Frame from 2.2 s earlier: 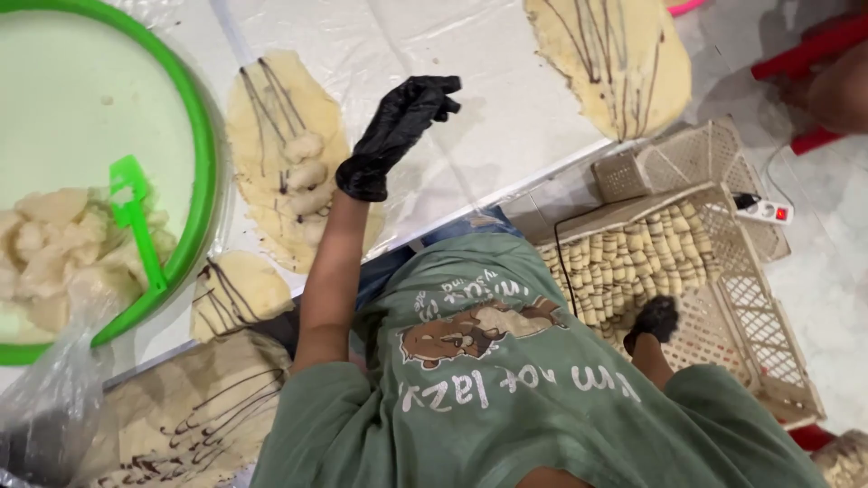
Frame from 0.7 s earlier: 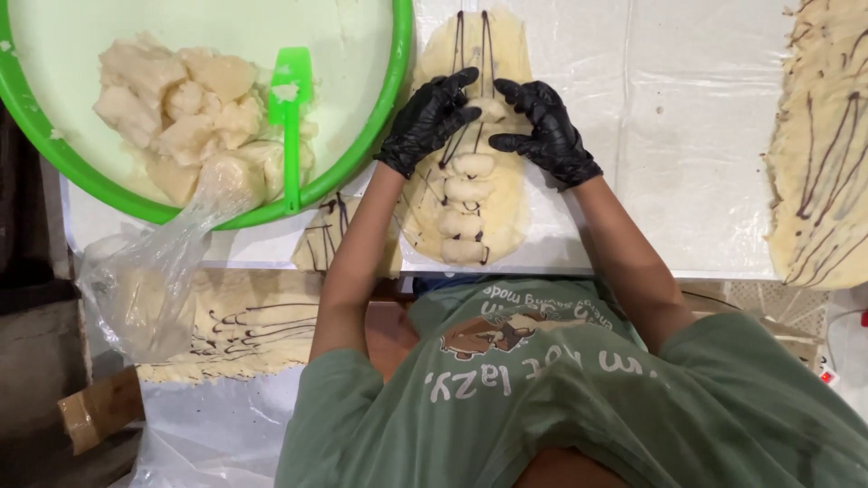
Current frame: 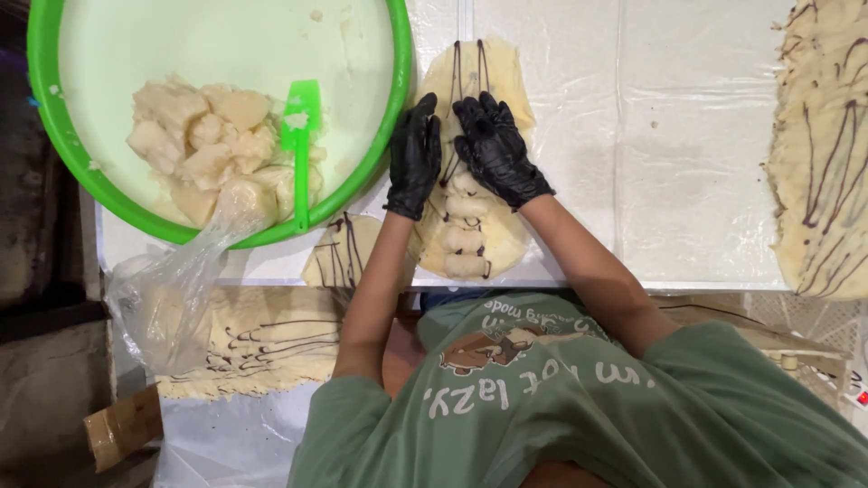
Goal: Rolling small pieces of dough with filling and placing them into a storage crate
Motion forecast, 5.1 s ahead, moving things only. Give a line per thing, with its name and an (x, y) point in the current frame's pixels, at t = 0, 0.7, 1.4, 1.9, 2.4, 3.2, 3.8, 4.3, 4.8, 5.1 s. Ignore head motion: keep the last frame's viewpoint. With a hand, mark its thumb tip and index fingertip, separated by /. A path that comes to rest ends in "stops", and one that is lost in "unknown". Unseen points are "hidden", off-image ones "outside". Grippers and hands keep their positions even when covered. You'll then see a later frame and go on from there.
chocolate-striped filled dough roll: (449, 119) (478, 118) (479, 120) (487, 105) (489, 103) (491, 89) (488, 90) (487, 88) (486, 101) (483, 90)
left hand: (439, 121)/(434, 99) (471, 146)/(453, 105) (438, 135)/(438, 121) (463, 128)/(471, 133) (486, 124)/(485, 104) (489, 79)/(475, 49) (483, 60)/(469, 45) (486, 61)/(474, 42) (472, 76)/(459, 50) (466, 84)/(443, 48)
right hand: (460, 143)/(459, 106) (475, 142)/(495, 99) (518, 135)/(522, 99) (524, 133)/(545, 92) (533, 111)/(542, 109) (479, 130)/(473, 102) (480, 129)/(486, 107) (488, 119)/(495, 98) (491, 137)/(490, 108) (486, 109)/(489, 75)

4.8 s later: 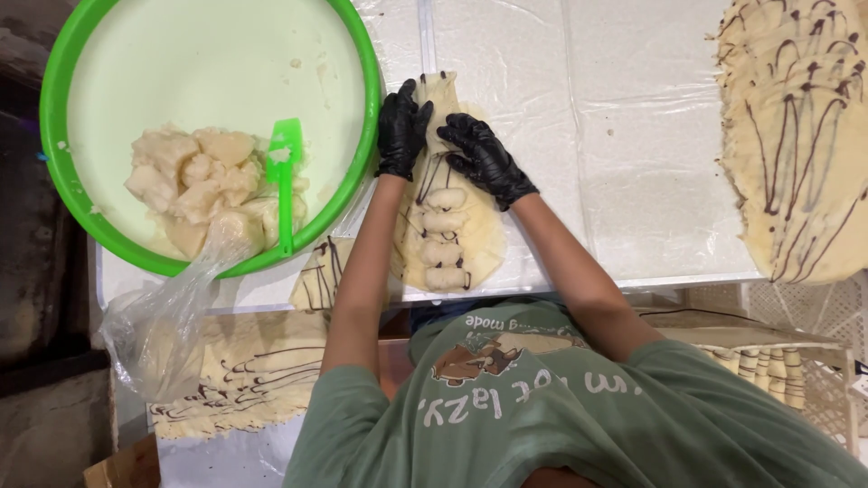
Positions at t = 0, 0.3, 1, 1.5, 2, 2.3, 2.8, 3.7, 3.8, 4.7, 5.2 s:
chocolate-striped filled dough roll: (437, 119) (433, 109) (437, 101) (433, 77) (432, 80) (434, 79) stops
chocolate-striped filled dough roll: (445, 198) (445, 198) (445, 198) (445, 198) (445, 198) (445, 198) (450, 193) (431, 172) (421, 168) (443, 157) (443, 162)
left hand: (427, 101)/(412, 79) (420, 107)/(397, 78) (436, 119)/(427, 80) (419, 63)/(408, 68) (434, 176)/(426, 139) (438, 200)/(436, 162) (442, 193)/(434, 159) (431, 158)/(420, 129) (402, 151)/(402, 130) (425, 175)/(420, 140) (408, 168)/(416, 156)
right hand: (447, 152)/(442, 125) (441, 127)/(440, 97) (439, 117)/(433, 91) (443, 55)/(443, 35) (445, 92)/(445, 74) (475, 180)/(471, 146) (474, 200)/(470, 184) (425, 198)/(425, 168) (418, 190)/(428, 156) (442, 173)/(468, 134) (481, 170)/(478, 151)

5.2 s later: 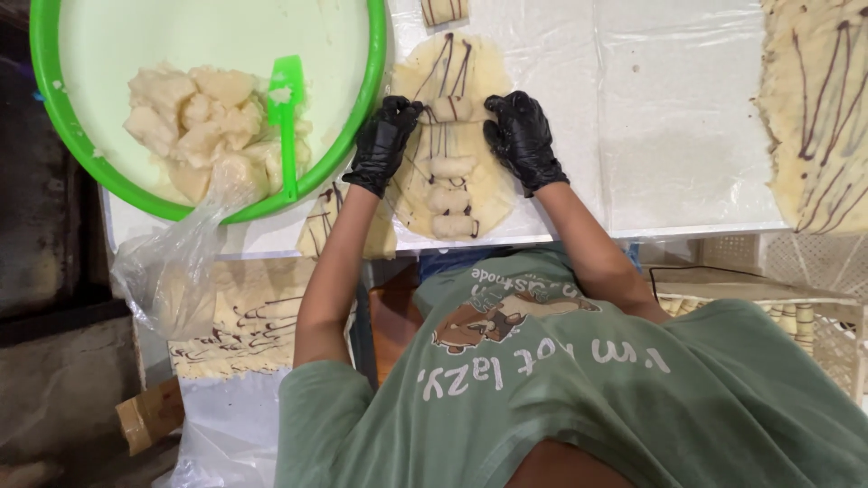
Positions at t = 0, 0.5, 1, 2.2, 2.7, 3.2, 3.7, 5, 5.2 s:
chocolate-striped filled dough roll: (450, 108) (462, 93) (468, 101) (457, 81) (450, 97) (446, 74) (455, 69) (466, 47) (455, 49)
left hand: (413, 117)/(422, 103) (448, 105)/(465, 108) (456, 113)/(454, 92) (447, 77)/(439, 48) (427, 72)/(419, 56) (435, 86)/(423, 51) (452, 84)/(423, 52) (445, 38)/(454, 24) (456, 60)/(456, 40)
right hand: (491, 119)/(489, 97) (489, 123)/(487, 103) (500, 101)/(525, 112) (443, 122)/(432, 111) (459, 123)/(454, 87) (452, 73)/(456, 50) (475, 61)/(475, 46) (474, 56)/(468, 16) (464, 37)/(454, 12)

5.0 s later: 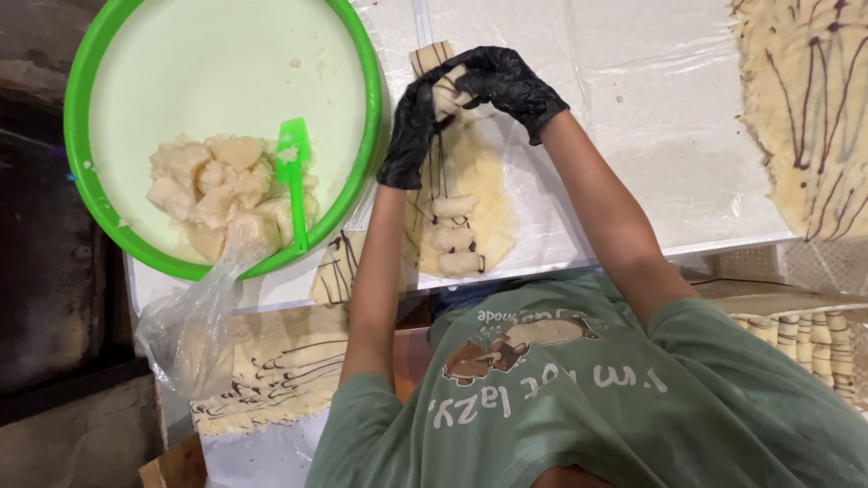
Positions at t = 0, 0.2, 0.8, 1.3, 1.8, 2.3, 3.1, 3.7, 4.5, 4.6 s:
chocolate-striped filled dough roll: (430, 57) (430, 57) (465, 35) (677, 176) (651, 182) (625, 194) (627, 201) (613, 208) (808, 406) (803, 424)
chocolate-striped filled dough roll: (449, 94) (439, 97) (469, 129) (626, 215) (622, 213) (618, 215) (627, 218) (609, 221) (792, 403) (784, 421)
left hand: (431, 86)/(438, 74) (442, 105)/(441, 88) (468, 140)/(468, 122) (615, 221)/(629, 193) (606, 223)/(613, 181) (602, 221)/(593, 169) (606, 232)/(609, 178) (604, 229)/(612, 190) (669, 261)/(716, 200) (671, 261)/(718, 200)
right hand: (458, 100)/(449, 66) (448, 84)/(436, 64) (469, 48)/(481, 18) (662, 186)/(676, 152) (637, 191)/(645, 161) (624, 201)/(626, 176) (614, 220)/(625, 183) (601, 230)/(608, 198) (765, 410)/(792, 398) (768, 416)/(798, 417)

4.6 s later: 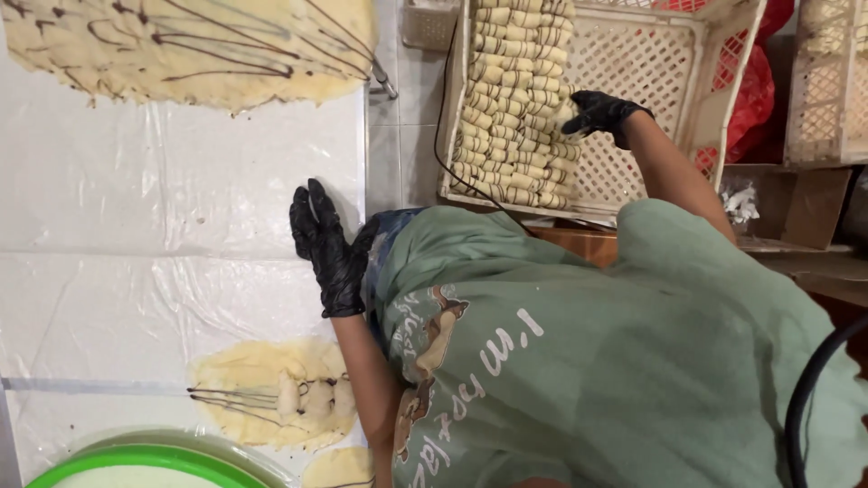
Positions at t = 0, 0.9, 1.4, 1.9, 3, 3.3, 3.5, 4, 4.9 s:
chocolate-striped filled dough roll: (566, 111) (570, 56) (561, 72) (561, 72) hidden hidden hidden hidden hidden
chocolate-striped filled dough roll: (562, 125) (568, 72) (557, 91) (557, 91) hidden hidden hidden hidden hidden
chocolate-striped dough wrapper with filling: (285, 393) (285, 393) (285, 393) (285, 393) (285, 393) (285, 393) (265, 396) (269, 411) (266, 399)
left hand: (378, 218)/(316, 180) (377, 197)/(318, 169) (353, 185)/(319, 163) (377, 208)/(319, 181) outside (286, 436)/(227, 454) (283, 417)/(228, 421) (287, 434)/(224, 423) (275, 434)/(220, 436)
right hand: (556, 133)/(569, 91) (572, 54)/(576, 39) (549, 78)/(563, 49) (575, 73)/(594, 34) (278, 189)/(245, 164) (264, 400)/(227, 407) (270, 428)/(216, 432) (257, 448)/(207, 453) (269, 414)/(206, 418)

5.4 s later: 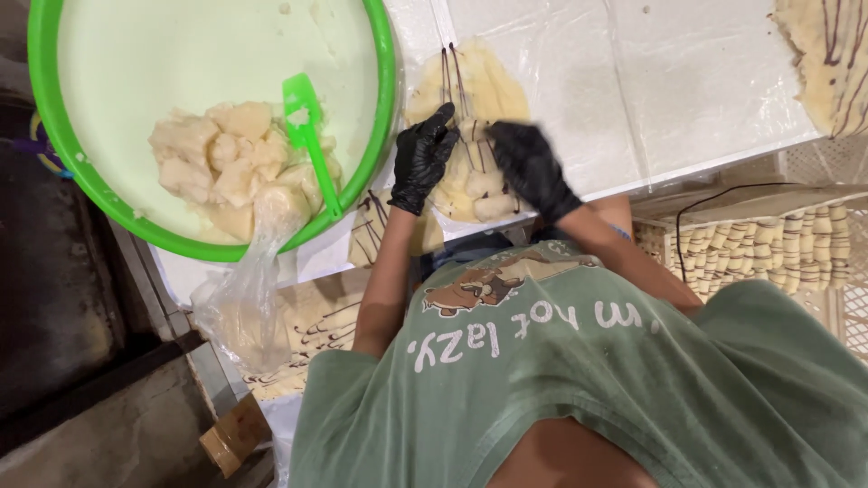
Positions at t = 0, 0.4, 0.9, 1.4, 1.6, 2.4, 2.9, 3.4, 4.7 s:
chocolate-striped dough wrapper with filling: (469, 133) (449, 136) (451, 138) (450, 138) (451, 136) (474, 125) (469, 129) (487, 120) (466, 107)
left hand: (457, 134)/(453, 104) (433, 136)/(425, 107) (443, 143)/(437, 121) (451, 149)/(433, 122) (447, 140)/(441, 122) (469, 138)/(446, 113) (446, 155)/(441, 124) (457, 125)/(453, 107) (463, 90)/(427, 46)
right hand: (491, 144)/(487, 121) (463, 144)/(455, 101) (465, 156)/(452, 123) (472, 151)/(454, 126) (461, 150)/(448, 123) (483, 149)/(487, 98) (529, 117)/(526, 88) (520, 126)/(514, 105) (467, 151)/(458, 122)

